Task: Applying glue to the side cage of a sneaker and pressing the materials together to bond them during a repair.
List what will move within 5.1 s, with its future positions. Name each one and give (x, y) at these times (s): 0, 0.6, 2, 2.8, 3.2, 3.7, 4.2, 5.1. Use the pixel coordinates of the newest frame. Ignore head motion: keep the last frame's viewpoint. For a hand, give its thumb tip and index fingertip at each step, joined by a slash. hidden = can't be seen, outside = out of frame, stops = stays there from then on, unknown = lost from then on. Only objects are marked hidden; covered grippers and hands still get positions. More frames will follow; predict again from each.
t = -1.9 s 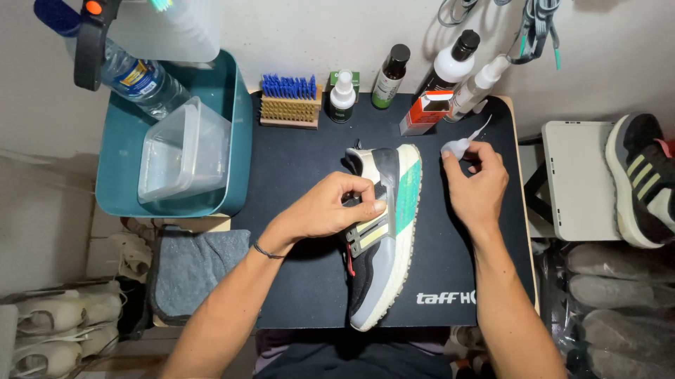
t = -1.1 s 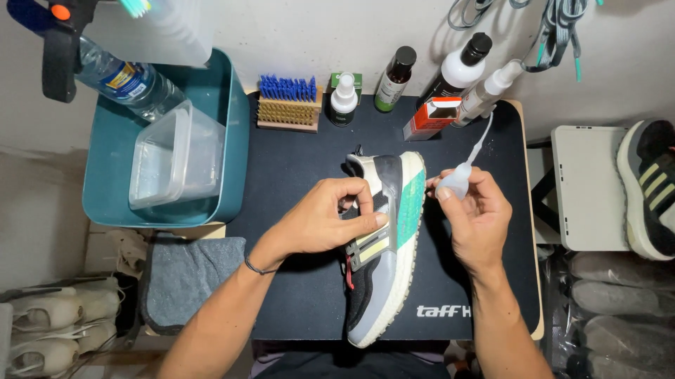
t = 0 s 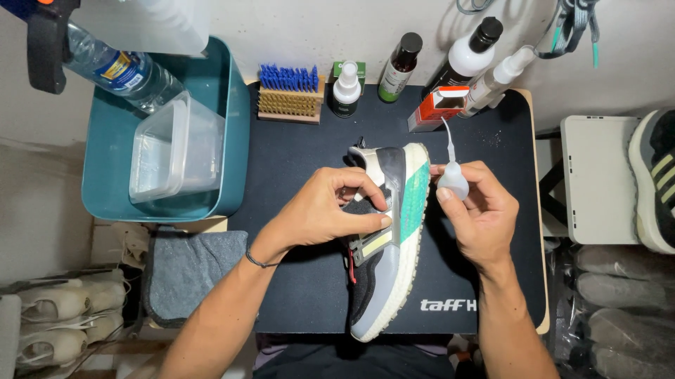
gray, black and teal sneaker: (390, 239) (391, 241) (375, 227) (371, 223) (369, 223) (366, 225) (370, 230) (371, 233)
small white glue bottle with long nozzle: (452, 180) (459, 178) (499, 148) (474, 150) (475, 150) (461, 161) (459, 163) (457, 166)
left hand: (385, 224)/(386, 211) (387, 226)/(387, 211) (377, 210)/(377, 200) (376, 200)/(378, 193) (368, 162)/(366, 147) (388, 170)/(388, 166) (368, 206)/(379, 190) (370, 217)/(367, 213)
right hand: (438, 187)/(442, 174) (447, 187)/(450, 165) (503, 151)/(480, 140) (487, 144)/(458, 143) (485, 147)/(458, 141) (475, 157)/(457, 151) (473, 156)/(454, 154) (470, 158)/(453, 156)

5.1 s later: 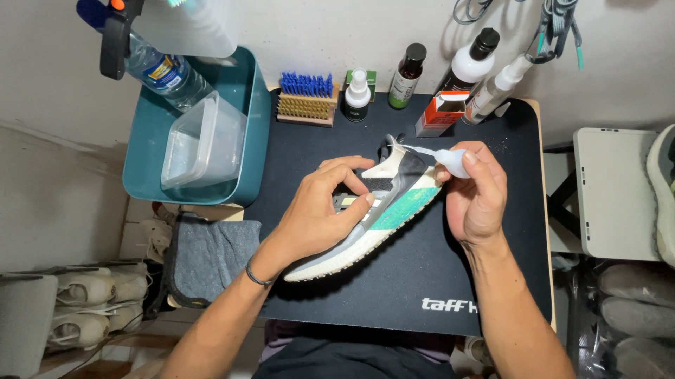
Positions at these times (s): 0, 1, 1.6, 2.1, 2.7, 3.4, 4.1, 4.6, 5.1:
small white glue bottle with long nozzle: (454, 161) (464, 161) (478, 155) (482, 156) (480, 156) (483, 157) (477, 148) (488, 158) (481, 161)
right hand: (466, 154)/(450, 153) (473, 156)/(455, 154) (491, 148)/(462, 148) (491, 149)/(470, 148) (487, 147)/(474, 154) (488, 155)/(478, 155) (495, 149)/(476, 140) (503, 140)/(486, 149) (484, 160)/(475, 150)

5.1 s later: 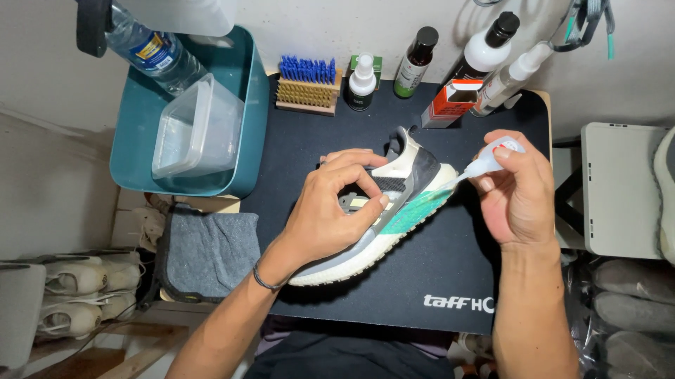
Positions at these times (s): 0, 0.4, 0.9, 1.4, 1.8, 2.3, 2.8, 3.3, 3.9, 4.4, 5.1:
small white glue bottle with long nozzle: (495, 156) (496, 155) (498, 157) (498, 156) (497, 155) (497, 151) (508, 145) (502, 138) (514, 139) (516, 143) (508, 171)
right hand: (498, 154)/(488, 144) (500, 150)/(491, 137) (499, 153)/(492, 138) (499, 153)/(492, 134) (500, 148)/(493, 136) (532, 128)/(490, 144) (550, 129)/(502, 156) (538, 128)/(502, 150) (535, 136)/(507, 141) (538, 139)/(509, 137) (515, 168)/(498, 173)

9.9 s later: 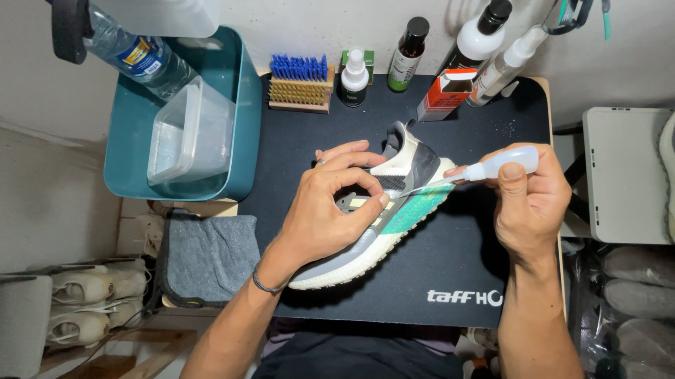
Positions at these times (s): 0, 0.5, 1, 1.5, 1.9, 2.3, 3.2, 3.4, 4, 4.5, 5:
small white glue bottle with long nozzle: (506, 163) (507, 163) (508, 163) (507, 163) (506, 165) (506, 165) (508, 165) (508, 164) (506, 169) (506, 172) (500, 178)
right hand: (510, 164)/(503, 163) (510, 162)/(503, 164) (511, 163)/(504, 165) (512, 163)/(502, 164) (510, 164)/(501, 165) (509, 165)/(501, 166) (510, 164)/(503, 165) (513, 163)/(503, 165) (510, 169)/(499, 172) (512, 171)/(500, 175) (501, 176)/(490, 177)

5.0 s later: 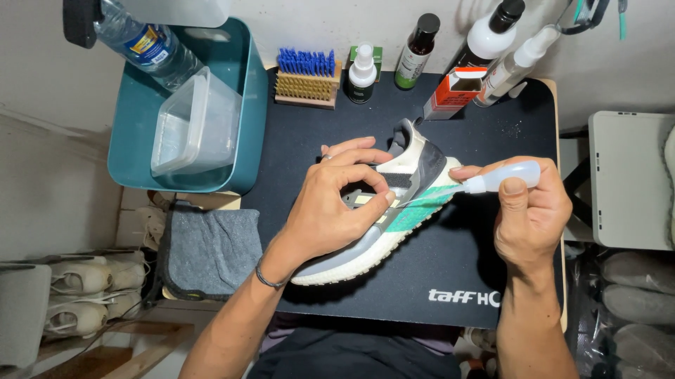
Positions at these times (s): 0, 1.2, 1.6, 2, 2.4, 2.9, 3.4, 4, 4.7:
right hand: (511, 175)/(498, 177) (511, 177)/(502, 175) (511, 174)/(500, 177) (516, 172)/(505, 176) (518, 171)/(508, 172) (520, 171)/(510, 171) (525, 169)/(512, 172) (513, 178)/(499, 179) (508, 178)/(497, 178)

